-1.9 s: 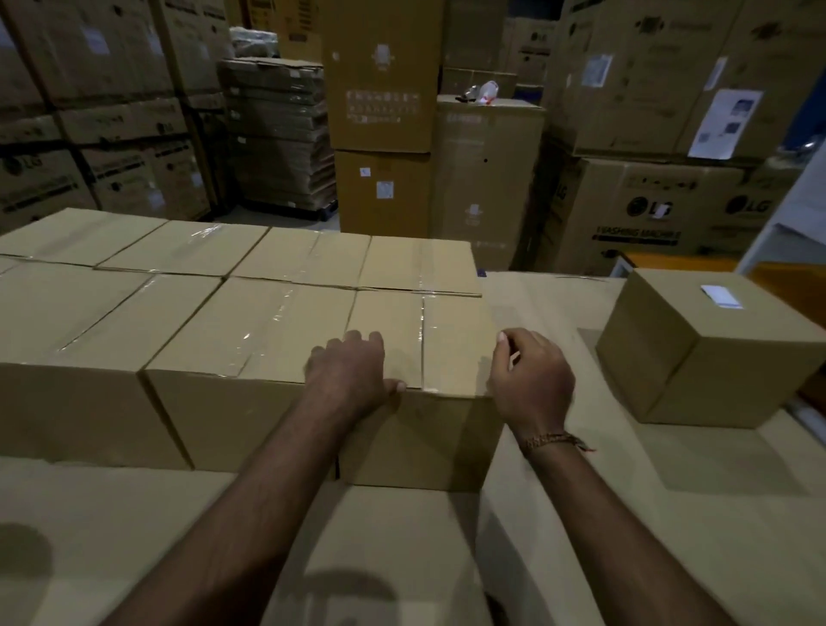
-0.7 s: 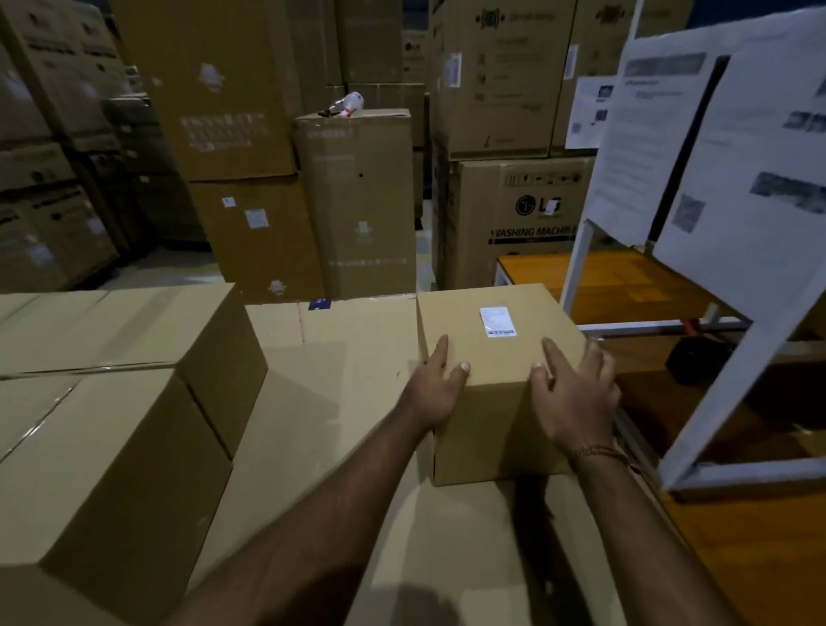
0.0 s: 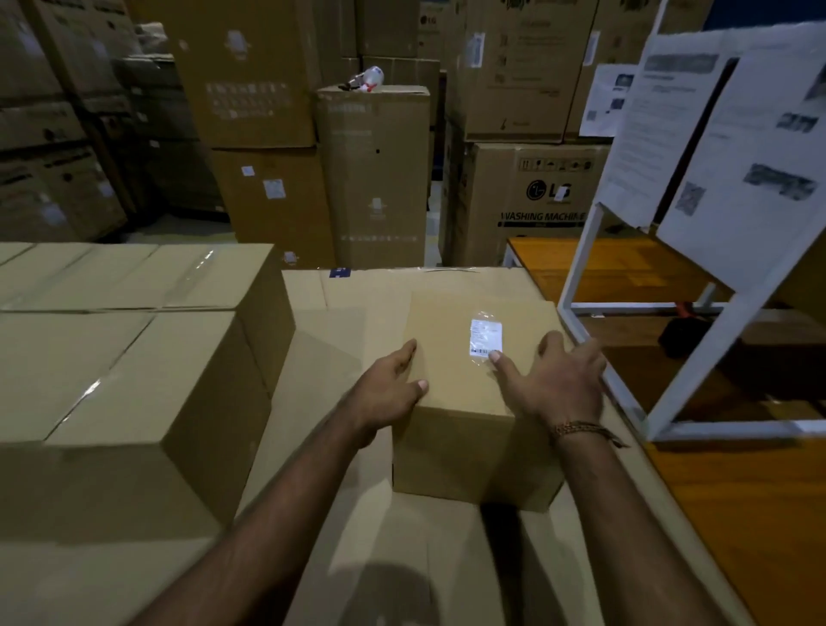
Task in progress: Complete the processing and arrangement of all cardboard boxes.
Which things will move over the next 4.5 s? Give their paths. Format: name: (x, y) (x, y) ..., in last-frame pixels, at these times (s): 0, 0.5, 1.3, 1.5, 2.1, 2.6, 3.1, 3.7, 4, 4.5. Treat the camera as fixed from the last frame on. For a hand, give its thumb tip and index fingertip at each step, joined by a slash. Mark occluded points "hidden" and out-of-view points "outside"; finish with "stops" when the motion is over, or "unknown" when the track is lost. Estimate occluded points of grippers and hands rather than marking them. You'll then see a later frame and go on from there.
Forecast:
small cardboard box: (478, 398) (385, 529) outside outside outside outside stops
white barcode label with tape: (485, 338) (485, 338) (485, 338) (485, 338) (485, 338) (485, 338) (485, 338) (243, 534) (240, 533) (235, 534)
left hand: (424, 376)/(405, 335) (290, 545)/(278, 451) outside outside outside outside outside outside outside outside
right hand: (493, 355)/(542, 351) (379, 495)/(417, 418) outside outside outside outside outside outside outside outside

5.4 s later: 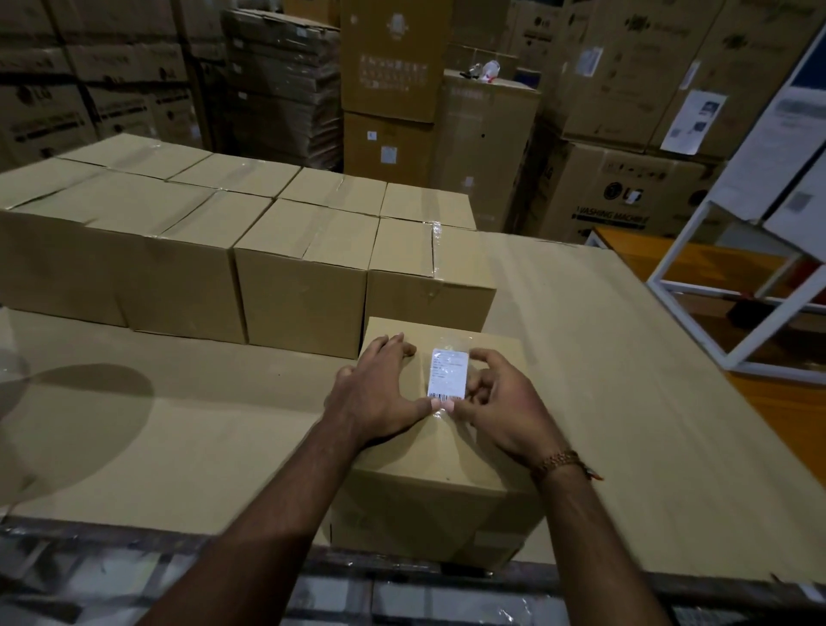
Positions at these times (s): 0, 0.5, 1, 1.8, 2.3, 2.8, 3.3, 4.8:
white barcode label with tape: (448, 374) (450, 377) (452, 378) (458, 381) (455, 381) (458, 381) (457, 378) (497, 375)
left hand: (443, 397)/(411, 342) (441, 407)/(415, 337) (435, 419)/(415, 338) (434, 428)/(412, 339) (433, 434)/(412, 339) (432, 443)/(412, 342) stops
right hand: (445, 403)/(467, 354) (441, 400)/(447, 376) (444, 400)/(446, 376) (442, 408)/(444, 370) (442, 409)/(445, 376) (445, 402)/(450, 391) (448, 397)/(447, 375) (453, 395)/(457, 378)

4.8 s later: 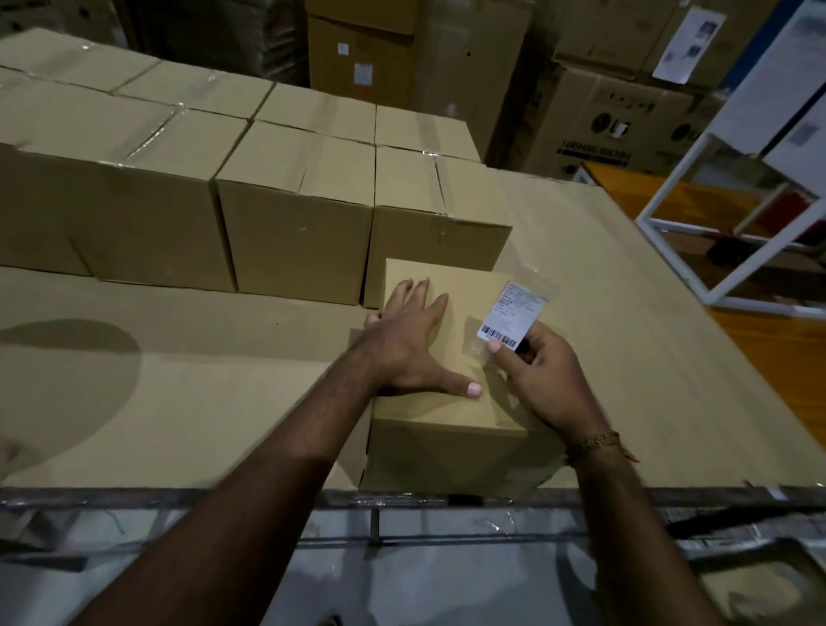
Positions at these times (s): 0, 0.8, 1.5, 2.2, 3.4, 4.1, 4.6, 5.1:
white barcode label with tape: (511, 316) (499, 321) (130, 347) outside outside hidden hidden hidden
left hand: (477, 387)/(444, 289) (458, 379)/(434, 326) (1, 396)/(64, 395) outside outside outside outside outside
right hand: (493, 339)/(496, 321) (507, 338)/(485, 332) (155, 379)/(119, 376) outside outside outside outside outside

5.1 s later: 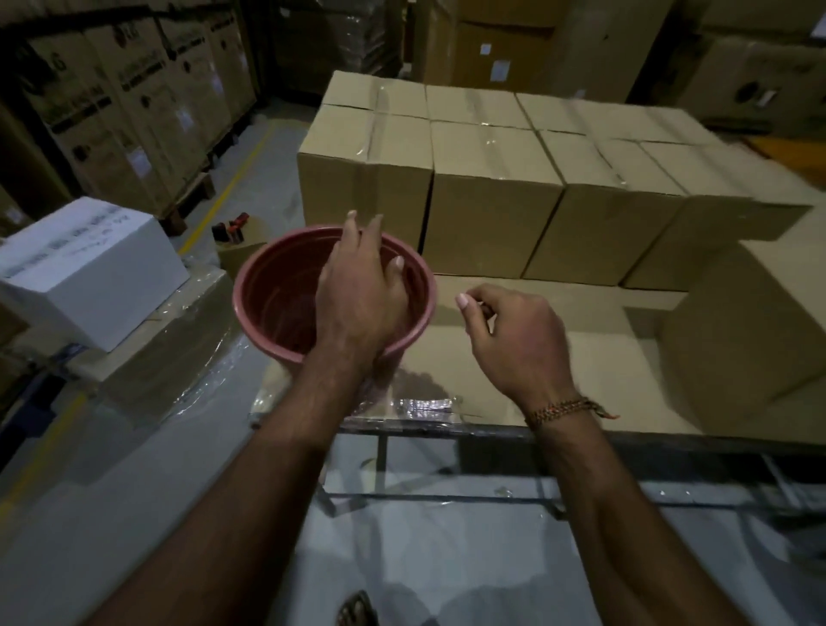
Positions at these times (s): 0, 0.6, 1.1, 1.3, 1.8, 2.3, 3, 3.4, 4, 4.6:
small cardboard box: (755, 338) (755, 338) (755, 338) (765, 340) (765, 337) (806, 321) outside outside outside (792, 318)
left hand: (396, 259)/(371, 211) (735, 374)/(704, 328) outside/(793, 330) outside/(792, 316) outside outside outside outside outside outside
right hand: (467, 292)/(464, 301) outside/(821, 420) outside outside outside outside outside outside outside outside

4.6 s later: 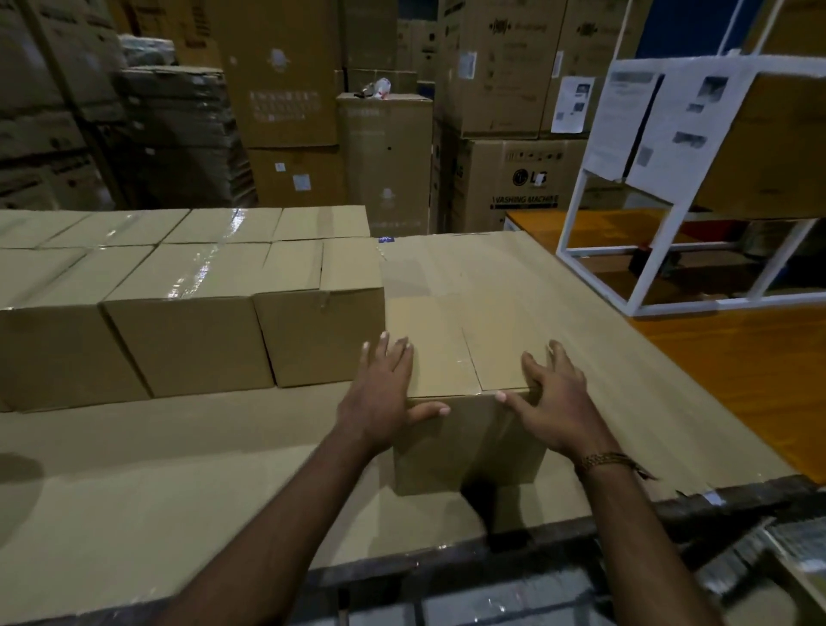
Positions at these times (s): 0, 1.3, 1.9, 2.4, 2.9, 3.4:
small cardboard box: (465, 390) (451, 273) (424, 244) (414, 239) stops
left hand: (451, 405)/(409, 338) (439, 277)/(414, 249) (396, 247)/(360, 219) (385, 241)/(367, 224) (383, 242)/(366, 227) (378, 256)/(348, 230)
right hand: (496, 392)/(526, 352) (474, 270)/(488, 252) (440, 240)/(450, 226) (430, 236)/(438, 222) stops

